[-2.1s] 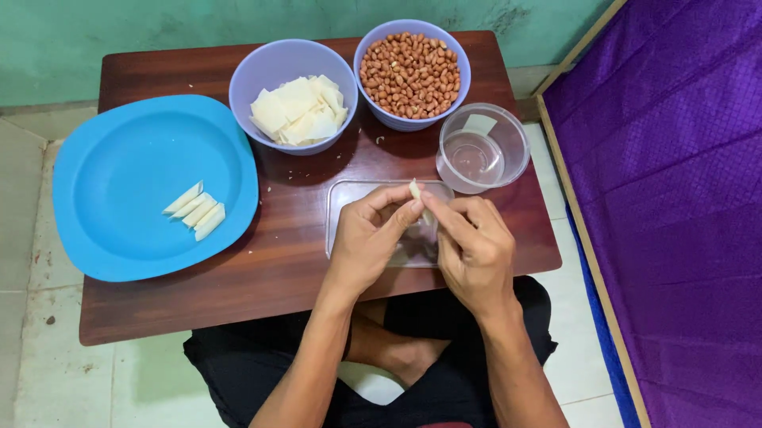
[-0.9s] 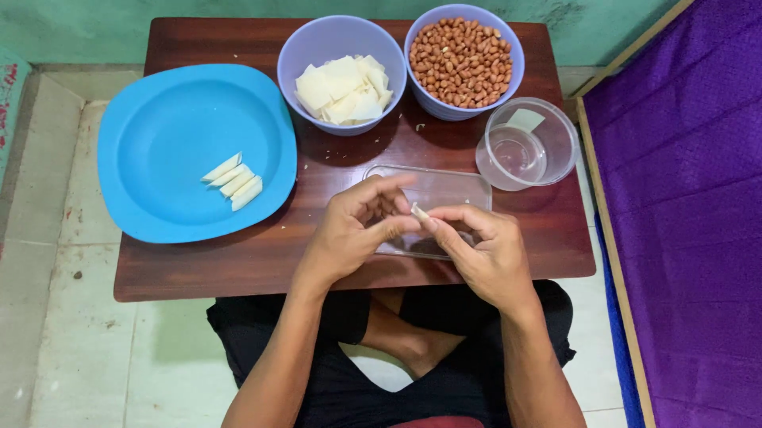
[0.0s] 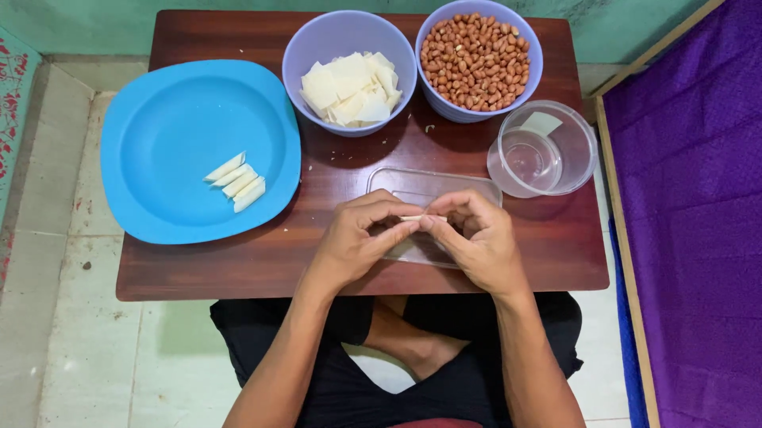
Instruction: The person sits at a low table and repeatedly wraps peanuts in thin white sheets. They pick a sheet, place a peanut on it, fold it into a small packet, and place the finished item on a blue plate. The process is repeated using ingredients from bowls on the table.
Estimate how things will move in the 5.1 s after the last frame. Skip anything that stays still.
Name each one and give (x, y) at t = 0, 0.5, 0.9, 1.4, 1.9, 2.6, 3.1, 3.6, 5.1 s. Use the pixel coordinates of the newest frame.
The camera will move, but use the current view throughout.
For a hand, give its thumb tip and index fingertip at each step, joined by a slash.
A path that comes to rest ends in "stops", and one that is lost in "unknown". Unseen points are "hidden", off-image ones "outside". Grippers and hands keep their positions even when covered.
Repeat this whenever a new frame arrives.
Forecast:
small rolled white pastry sheet: (420, 219) (405, 211) (404, 208) (408, 209) (409, 213) (408, 217) (408, 212) (412, 214) (413, 222)
left hand: (418, 226)/(424, 211) (410, 218)/(414, 207) (412, 213)/(415, 201) (411, 214)/(414, 203) (412, 219)/(415, 208) (412, 219)/(419, 210) (412, 216)/(411, 207) (411, 217)/(412, 208) (408, 229)/(407, 221)
right hand: (426, 218)/(428, 203) (414, 212)/(414, 201) (420, 206)/(417, 201) (429, 208)/(431, 195) (431, 209)/(432, 204) (419, 213)/(414, 209) (418, 215)/(411, 211) (419, 214)/(416, 210) (418, 227)/(417, 212)

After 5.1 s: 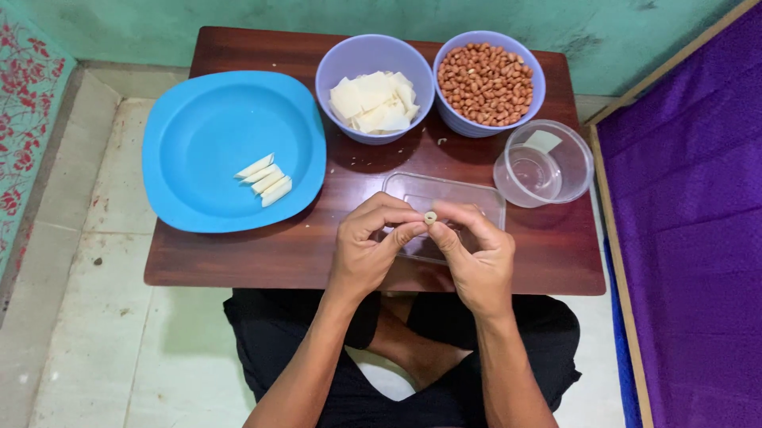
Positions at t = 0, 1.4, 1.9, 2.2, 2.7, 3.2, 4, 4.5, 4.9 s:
small rolled white pastry sheet: (430, 218) (236, 155) (235, 153) (231, 149) (234, 139) (234, 139) (234, 139) (280, 177) (429, 214)
left hand: (426, 223)/(425, 215) (222, 162)/(227, 142) (225, 159)/(232, 137) (223, 153)/(230, 134) (215, 141)/(223, 122) (353, 168)/(361, 154) (241, 155)/(226, 121) (307, 177)/(312, 165) (433, 236)/(442, 191)
right hand: (434, 222)/(433, 210) (248, 153)/(254, 160) (246, 149)/(250, 158) (243, 143)/(246, 153) (257, 144)/(254, 150) (410, 165)/(393, 153) (293, 145)/(268, 137) (355, 179)/(337, 163) (453, 225)/(445, 219)

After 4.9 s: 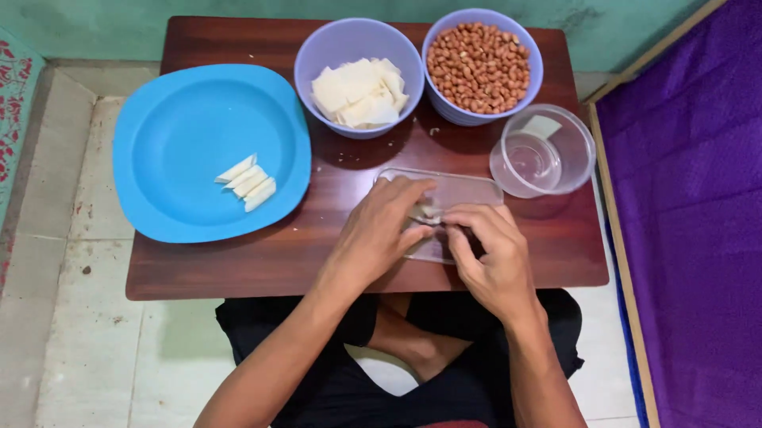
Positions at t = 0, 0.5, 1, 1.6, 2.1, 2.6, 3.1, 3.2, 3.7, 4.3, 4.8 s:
small rolled white pastry sheet: (425, 214) (428, 214) (429, 211) (429, 210) (431, 210) (435, 206) (437, 206) (437, 205) (436, 204) (437, 201) (429, 212)
left hand: (430, 235)/(439, 187) (426, 226)/(423, 224) (425, 226)/(422, 226) (425, 227)/(423, 224) (428, 224)/(424, 226) (433, 220)/(426, 220) (432, 220)/(429, 217) (431, 216)/(426, 218) (431, 215)/(426, 215) (430, 213)/(428, 211) (428, 222)/(424, 195)
right hand: (451, 224)/(442, 219) (437, 223)/(431, 215) (437, 228)/(427, 218) (434, 226)/(432, 221) (434, 224)/(432, 223) (438, 222)/(435, 222) (439, 219)/(439, 218) stops

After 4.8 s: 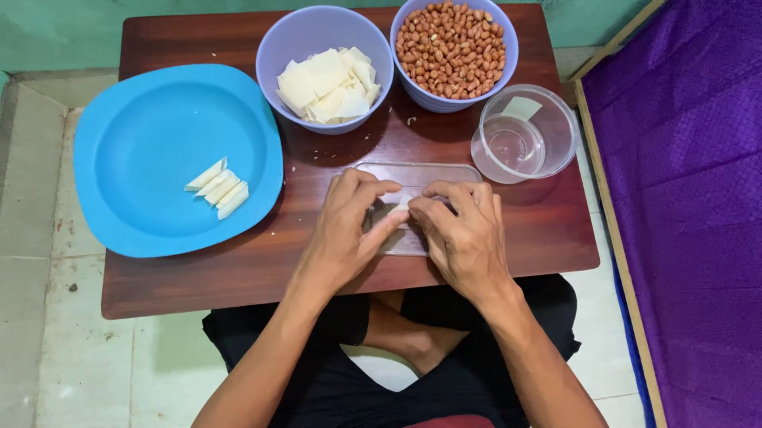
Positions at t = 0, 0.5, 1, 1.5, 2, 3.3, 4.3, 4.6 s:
small rolled white pastry sheet: (405, 206) (397, 202) (404, 196) (398, 207) (399, 208) (407, 191) (403, 192) (391, 198)
left hand: (406, 216)/(400, 189) (401, 213)/(402, 202) (403, 211)/(402, 199) (402, 208)/(407, 201) (399, 206)/(403, 204) (403, 211)/(401, 206) (401, 207)/(400, 196) (401, 210)/(398, 193)
right hand: (415, 208)/(412, 209) (410, 206)/(406, 209) (411, 205)/(411, 207) (412, 209)/(406, 203) (404, 215)/(406, 212) (417, 212)/(410, 209) (411, 201)/(408, 201) (404, 198)/(400, 199)

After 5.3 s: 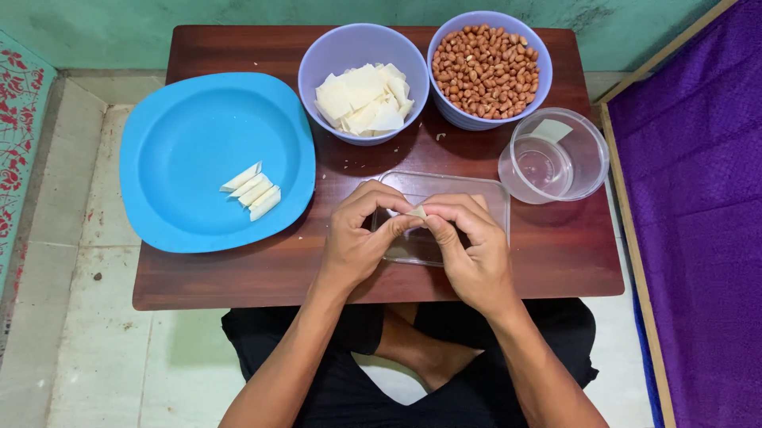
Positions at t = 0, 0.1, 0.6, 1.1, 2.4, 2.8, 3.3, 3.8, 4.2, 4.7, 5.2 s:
small rolled white pastry sheet: (416, 213) (416, 212) (417, 223) (432, 226) (499, 185) (509, 193) (516, 208) (516, 208) (525, 219) (526, 218) (520, 234)
left hand: (423, 216)/(413, 210) (425, 217)/(413, 211) (424, 226)/(408, 211) (424, 226)/(432, 207) (503, 179)/(484, 155) (512, 191)/(488, 162) (518, 204)/(488, 168) (515, 205)/(484, 168) (525, 219)/(489, 171) (528, 226)/(493, 176) (536, 252)/(525, 219)
right hand: (431, 213)/(418, 218) (429, 215)/(413, 214) (424, 227)/(411, 223) (430, 220)/(425, 237) (523, 205)/(547, 193) (535, 223)/(542, 207) (533, 231)/(533, 212) (558, 230)/(555, 214) (539, 224)/(543, 219) (545, 230)/(542, 228) (529, 248)/(533, 240)

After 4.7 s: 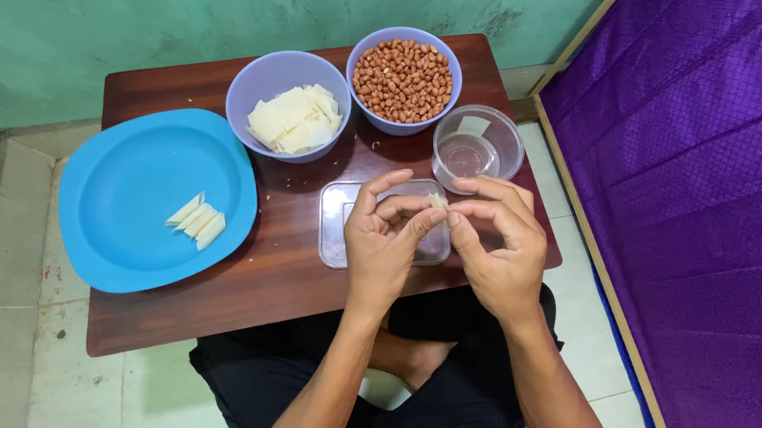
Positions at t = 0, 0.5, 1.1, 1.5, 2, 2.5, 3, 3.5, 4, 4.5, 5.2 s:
small rolled white pastry sheet: (438, 204) (431, 219) (413, 237) (409, 236) (402, 241) (400, 241) (391, 240) (392, 241) (355, 238) (147, 210) (163, 206)
left hand: (443, 212)/(408, 171) (450, 233)/(436, 205) (428, 243)/(418, 226) (423, 245)/(415, 227) (413, 246)/(410, 229) (410, 247)/(406, 229) (400, 245)/(398, 230) (398, 245)/(395, 229) (363, 243)/(359, 222) (134, 214)/(141, 205) (144, 204)/(161, 208)
right hand: (451, 212)/(449, 211) (438, 230)/(439, 222) (421, 241)/(424, 224) (422, 240)/(419, 234) (419, 237)/(414, 239) (415, 238)/(410, 237) (404, 241)/(403, 240) (401, 240)/(402, 229) (370, 243)/(367, 238) (161, 205)/(160, 201) (168, 193)/(174, 198)

